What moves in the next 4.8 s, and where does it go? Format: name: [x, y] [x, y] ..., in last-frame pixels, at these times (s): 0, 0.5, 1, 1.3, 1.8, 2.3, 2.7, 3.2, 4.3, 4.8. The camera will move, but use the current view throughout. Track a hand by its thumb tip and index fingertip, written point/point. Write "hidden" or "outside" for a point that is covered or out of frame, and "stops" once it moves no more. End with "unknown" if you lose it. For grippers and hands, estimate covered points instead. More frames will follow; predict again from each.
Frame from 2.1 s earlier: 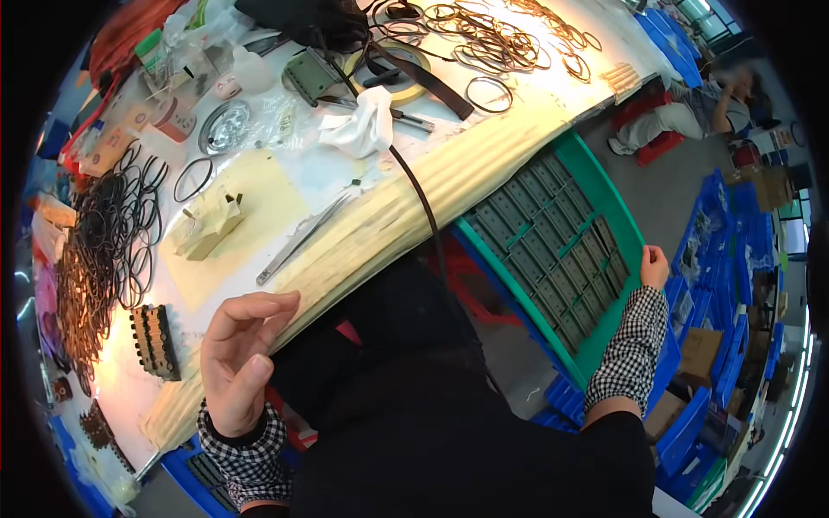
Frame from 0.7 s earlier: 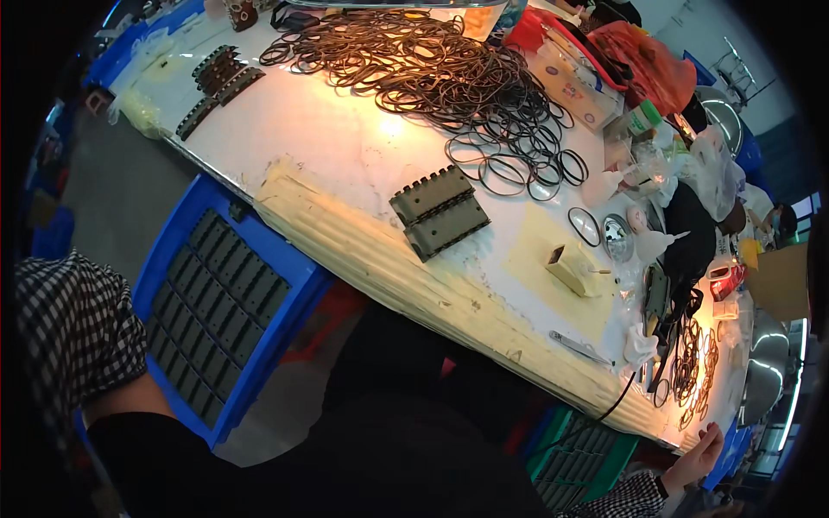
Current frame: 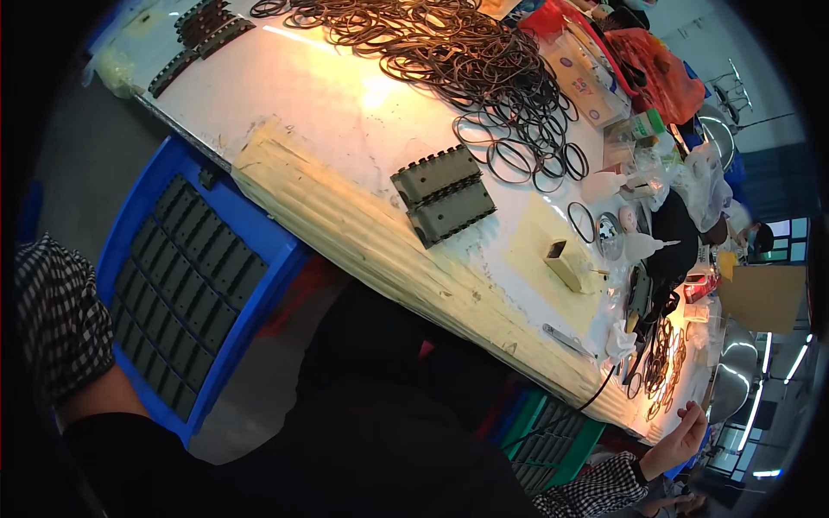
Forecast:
stack of dark green toy tank chassis: [207, 45] [207, 45] [220, 37] [174, 65] [173, 72] [193, 5] [201, 11] [209, 20] [527, 288] [533, 296]
right hand: [696, 408]/[690, 404] [684, 392]/[676, 392] [671, 392]/[665, 395] [670, 379]/[664, 383] [671, 374]/[665, 379] [664, 386]/[659, 389] [666, 392]/[661, 396] [649, 389]/[650, 384] [534, 328]/[579, 272] [536, 340]/[616, 273]

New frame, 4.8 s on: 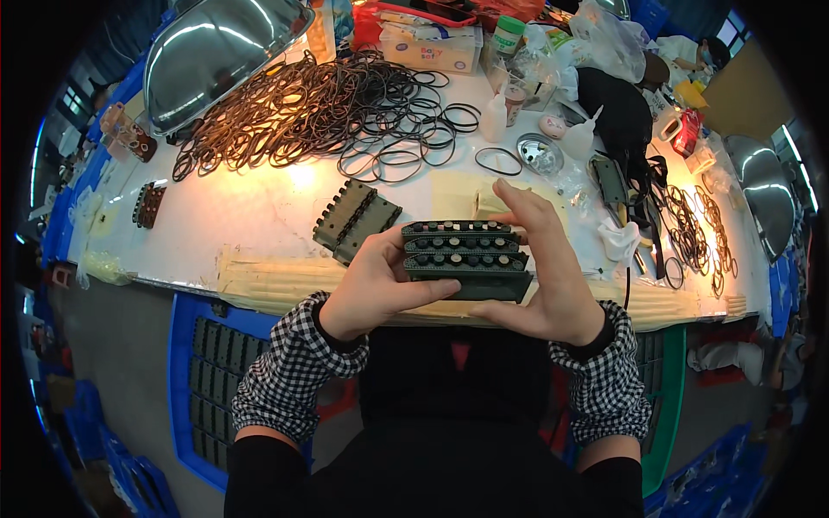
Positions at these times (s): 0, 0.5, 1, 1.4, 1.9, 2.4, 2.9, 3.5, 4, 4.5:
stack of dark green toy tank chassis: [465, 259] [448, 259] [449, 256] [446, 254] [444, 255] [437, 225] [442, 229] [449, 236] stops
left hand: [451, 289]/[455, 235] [449, 292]/[451, 240] [458, 300]/[450, 235] [457, 292]/[443, 233] [452, 291]/[440, 228] [438, 255]/[427, 189] [444, 257]/[433, 197] [454, 264]/[442, 206] [450, 263]/[443, 207] [445, 269]/[441, 206]
right hand: [476, 298]/[493, 195] [501, 277]/[481, 242] [502, 270]/[484, 242] [500, 270]/[482, 242] [494, 269]/[482, 242] [544, 196]/[548, 182] [530, 199]/[535, 193] [535, 185]/[527, 186] [535, 185]/[528, 184] [536, 194]/[540, 191]

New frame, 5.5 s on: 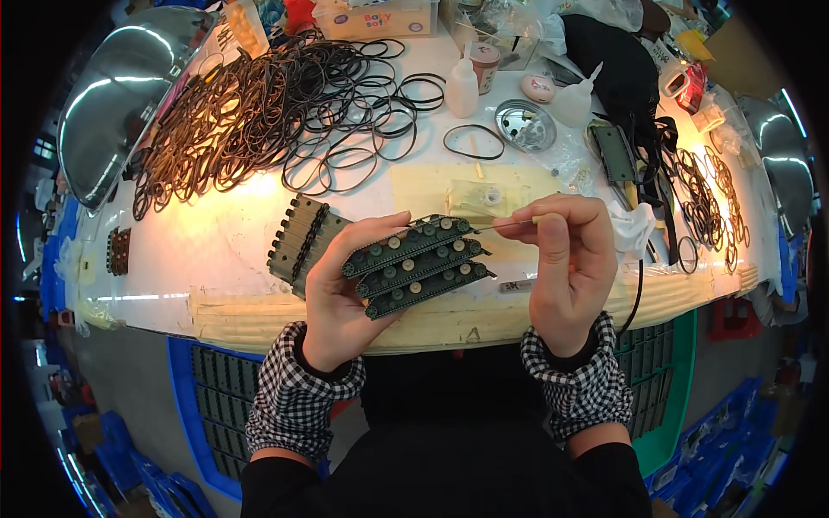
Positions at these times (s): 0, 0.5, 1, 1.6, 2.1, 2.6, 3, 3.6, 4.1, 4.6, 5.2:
stack of dark green toy tank chassis: [414, 265] [412, 263] [408, 255] [407, 256] [417, 264] [420, 265] [421, 266] [422, 267] [411, 257] [401, 246] [421, 255]
thin needle glue applicator: [508, 224] [510, 196] [497, 242] [498, 234] [508, 209] [489, 214] [484, 218] [462, 223] [517, 186] [502, 190] [502, 190]
left hand: [418, 297]/[402, 228] [416, 295]/[399, 226] [417, 285]/[391, 214] [413, 286]/[393, 218] [422, 294]/[403, 229] [425, 293]/[409, 233] [427, 295]/[411, 233] [430, 295]/[414, 233] [420, 291]/[398, 224] [406, 280]/[385, 227] [423, 284]/[418, 228]
right hand: [542, 215]/[535, 213] [529, 197]/[537, 192] [529, 231]/[523, 228] [532, 222]/[528, 222] [539, 205]/[543, 197] [522, 207]/[514, 202] [514, 210]/[505, 204] [487, 213]/[483, 210] [543, 186]/[549, 185] [509, 204]/[524, 172] [481, 280]/[443, 254]

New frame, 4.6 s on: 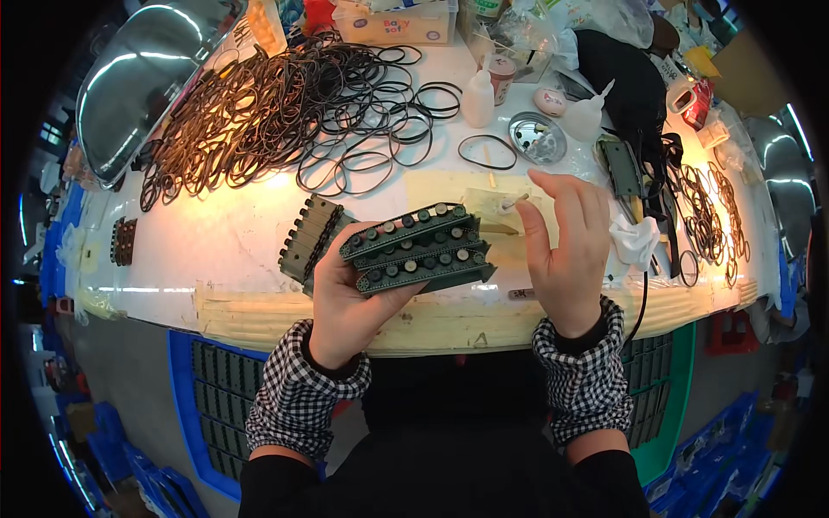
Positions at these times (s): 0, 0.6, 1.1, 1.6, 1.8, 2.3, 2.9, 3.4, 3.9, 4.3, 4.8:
stack of dark green toy tank chassis: [416, 250] [437, 260] [438, 266] [441, 278] [436, 282] [436, 290] [440, 290] [437, 293] [436, 296] [439, 305] [438, 305]
left hand: [419, 284]/[402, 231] [437, 288]/[433, 234] [440, 290]/[437, 243] [441, 306]/[439, 245] [440, 315]/[443, 252] [440, 317]/[435, 259] [438, 314]/[439, 258] [433, 311]/[442, 258] [406, 309]/[440, 263] [355, 294]/[440, 260] [346, 291]/[436, 266]
right hand: [522, 214]/[538, 184] [494, 286]/[459, 259] [495, 288]/[464, 252] [495, 296]/[468, 264] [497, 302]/[468, 276] [497, 303]/[469, 279] [503, 307]/[473, 286] [497, 319]/[471, 280] [497, 325]/[465, 286] [482, 330]/[465, 289] [488, 325]/[470, 287]

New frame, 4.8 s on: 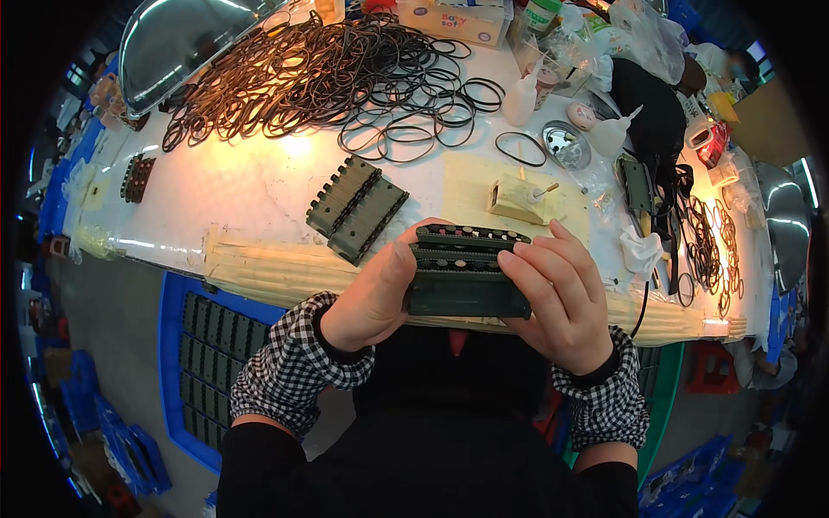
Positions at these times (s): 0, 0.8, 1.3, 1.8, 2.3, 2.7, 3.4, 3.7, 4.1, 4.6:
stack of dark green toy tank chassis: [469, 271] [470, 274] [473, 275] [466, 270] [474, 264] [469, 252] [467, 249] [471, 251] stops
thin needle glue applicator: [548, 189] [548, 189] [548, 189] [548, 189] [548, 189] [544, 190] [538, 192] [561, 197] [527, 200] [507, 215]
left hand: [391, 233]/[468, 236] [382, 206]/[473, 235] [450, 292]/[470, 240] [460, 309]/[459, 236] [464, 294]/[475, 223] [464, 278]/[470, 217] [464, 278]/[466, 216] [470, 281]/[472, 216] stops
right hand: [507, 303]/[502, 256] [512, 297]/[513, 256] [516, 296]/[519, 256] [503, 307]/[539, 222] [514, 287]/[530, 218] [531, 262]/[555, 185] [549, 195]/[555, 192] [579, 198]/[588, 193] [560, 201]/[555, 198] [538, 199]/[534, 202]

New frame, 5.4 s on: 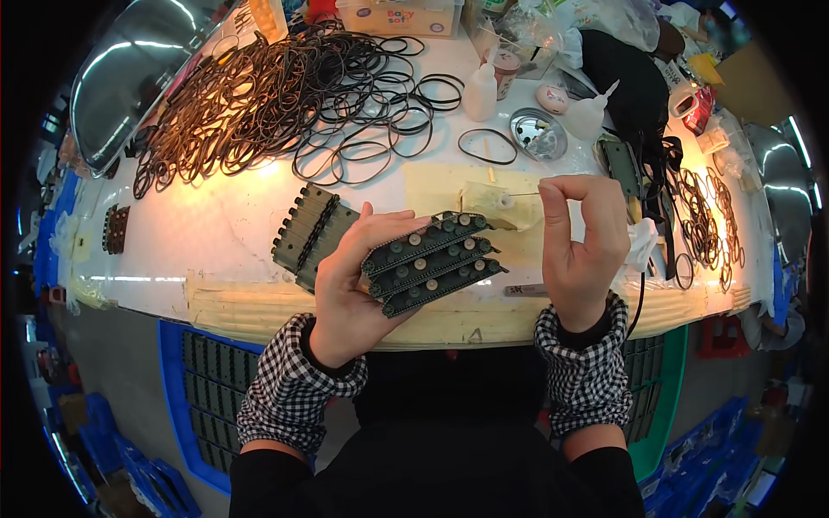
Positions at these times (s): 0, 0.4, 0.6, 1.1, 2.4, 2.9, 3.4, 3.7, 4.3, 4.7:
thin needle glue applicator: [525, 194] [510, 245] [462, 252] [453, 251] [465, 264] [516, 195] [438, 249] [430, 235] [510, 207] [528, 211]
right hand: [544, 188]/[552, 190] [522, 231]/[525, 227] [485, 237]/[491, 232] [474, 240]/[485, 234] [478, 250]/[485, 245] [532, 194]/[543, 193] [468, 230]/[470, 226] [448, 228]/[454, 222] [543, 192]/[544, 195] [544, 207]/[556, 211]

